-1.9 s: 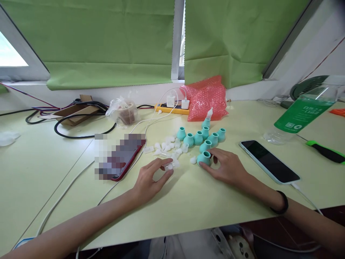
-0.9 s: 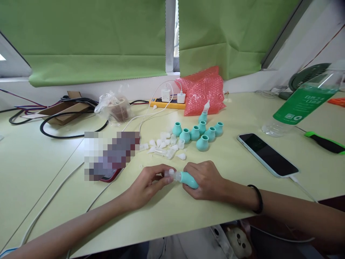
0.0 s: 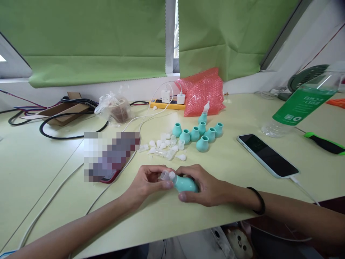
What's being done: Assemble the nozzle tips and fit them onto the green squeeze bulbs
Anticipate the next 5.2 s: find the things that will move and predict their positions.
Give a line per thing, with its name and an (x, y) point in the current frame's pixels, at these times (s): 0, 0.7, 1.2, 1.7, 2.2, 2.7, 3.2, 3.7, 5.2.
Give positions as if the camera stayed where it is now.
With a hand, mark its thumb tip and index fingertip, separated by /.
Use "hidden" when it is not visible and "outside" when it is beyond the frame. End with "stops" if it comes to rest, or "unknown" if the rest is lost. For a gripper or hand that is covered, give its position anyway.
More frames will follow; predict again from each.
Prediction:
green squeeze bulb: (186, 185) (156, 188) (157, 184) (158, 184) (158, 189) (174, 129) (188, 121) stops
clear plastic nozzle connector: (168, 176) (168, 178) (169, 177) (171, 177) (170, 181) (190, 116) (190, 113) stops
white nozzle tip: (182, 157) (183, 159) (178, 171) (178, 172) (177, 175) (198, 109) (190, 107) stops
clear plastic nozzle connector: (171, 153) (171, 153) (171, 153) (171, 153) (171, 153) (171, 153) (171, 153) (171, 153) (171, 176)
left hand: (175, 184)/(175, 179) (174, 188)/(169, 179) (175, 184)/(176, 179) (175, 184)/(178, 180) (174, 188)/(177, 180) (161, 178)/(161, 155) (161, 177)/(167, 169) (162, 174)/(164, 175) (169, 181)/(170, 175)
right hand: (179, 198)/(177, 185) (183, 162)/(180, 158) (182, 172)/(185, 169) (180, 171)/(189, 170) (180, 180)/(188, 174) (200, 107)/(205, 106) (186, 108)/(188, 108) (175, 151)/(170, 150) (178, 158)/(177, 156)

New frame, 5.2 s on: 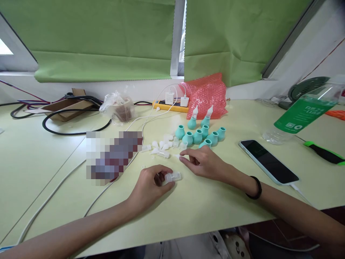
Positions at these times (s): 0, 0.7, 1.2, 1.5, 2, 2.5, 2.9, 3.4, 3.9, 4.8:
clear plastic nozzle connector: (173, 177) (170, 176) (170, 173) (170, 174) (170, 174) (172, 179) (173, 179) (183, 156) (197, 127) (189, 130)
small white valve insert: (177, 156) (176, 172) (173, 170) (173, 172) (175, 171) hidden hidden hidden hidden hidden
left hand: (172, 182)/(173, 176) (172, 180)/(172, 175) (174, 177)/(171, 170) (174, 178)/(173, 172) (173, 178)/(173, 172) (174, 183)/(176, 175) (177, 183)/(178, 176) (170, 173)/(169, 156) (167, 174)/(171, 159) (167, 173)/(171, 161)
right hand: (182, 159)/(180, 157) (178, 175)/(171, 171) (177, 178)/(171, 165) (177, 176)/(170, 166) (174, 179)/(171, 170) (174, 178)/(174, 178) (173, 176)/(173, 180) (179, 158)/(179, 156) (194, 128)/(194, 130) (190, 133)/(187, 133)

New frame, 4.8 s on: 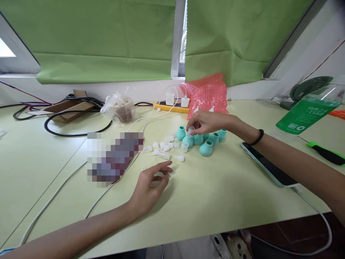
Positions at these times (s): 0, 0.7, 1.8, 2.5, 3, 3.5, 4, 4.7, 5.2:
green squeeze bulb: (188, 140) (188, 141) (159, 174) (161, 177) (158, 176) (156, 175) (157, 176) (156, 175) (182, 114)
clear plastic nozzle connector: (190, 132) (190, 132) (172, 164) (177, 170) (175, 167) (171, 165) (171, 167) (169, 163) (189, 104)
white nozzle tip: (181, 158) (181, 158) hidden (186, 151) (180, 160) (176, 161) (176, 162) (173, 158) (193, 99)
left hand: (169, 176)/(173, 163) (168, 176)/(174, 164) (165, 179)/(165, 178) (174, 178)/(171, 180) (171, 175)/(170, 178) (169, 174)/(168, 175) (170, 175)/(168, 177) (168, 172)/(165, 168) (157, 168)/(162, 155)
right hand: (192, 135)/(189, 135) (191, 134)/(195, 136) (177, 157)/(180, 159) (186, 157)/(184, 155) (183, 162)/(188, 158) (178, 159)/(183, 159) (177, 161)/(182, 158) (172, 158)/(171, 162) (192, 91)/(194, 103)

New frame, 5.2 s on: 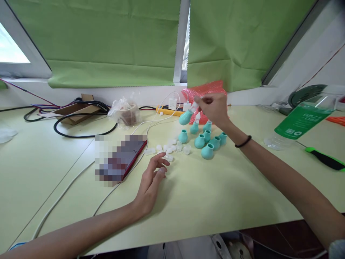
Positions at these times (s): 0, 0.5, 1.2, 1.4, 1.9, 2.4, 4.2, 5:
green squeeze bulb: (185, 118) (183, 127) stops
clear plastic nozzle connector: (192, 109) (184, 119) stops
white nozzle tip: (196, 105) (185, 113) (185, 116) stops
clear plastic nozzle connector: (180, 147) (180, 147) (180, 147) (180, 147) (176, 149) (176, 165) (178, 177) (178, 180)
left hand: (163, 167)/(167, 156) (164, 168)/(168, 158) (164, 168)/(168, 159) (167, 169)/(171, 162) (169, 172)/(171, 165) (174, 172)/(173, 164) (177, 180)/(175, 174) (178, 180)/(175, 174)
right hand: (196, 98)/(197, 109) (184, 110)/(189, 114) (181, 151)/(179, 149) (183, 148)/(181, 149) (180, 154)/(175, 150) (177, 170)/(170, 163) unknown

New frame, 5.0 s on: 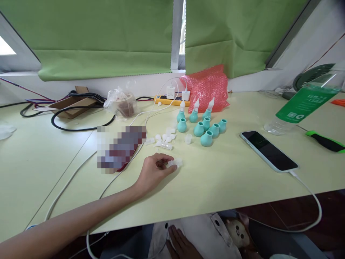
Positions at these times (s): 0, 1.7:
right hand: outside/(163, 243) outside/(177, 258)

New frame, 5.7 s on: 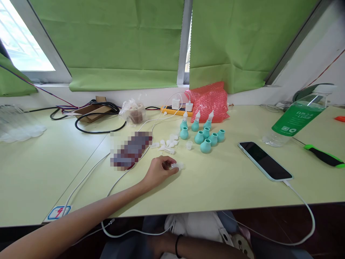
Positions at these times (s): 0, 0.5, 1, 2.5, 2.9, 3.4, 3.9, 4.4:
clear plastic nozzle connector: (178, 166) (178, 168) (174, 151) (175, 165) (176, 159) (176, 155) (178, 156) (180, 155)
left hand: (178, 169)/(176, 166) (178, 171)/(179, 166) (176, 154)/(173, 151) (125, 108)/(124, 104) (121, 103)/(118, 103) (175, 156)/(176, 151) (174, 160)/(182, 152) (171, 161)/(183, 153)

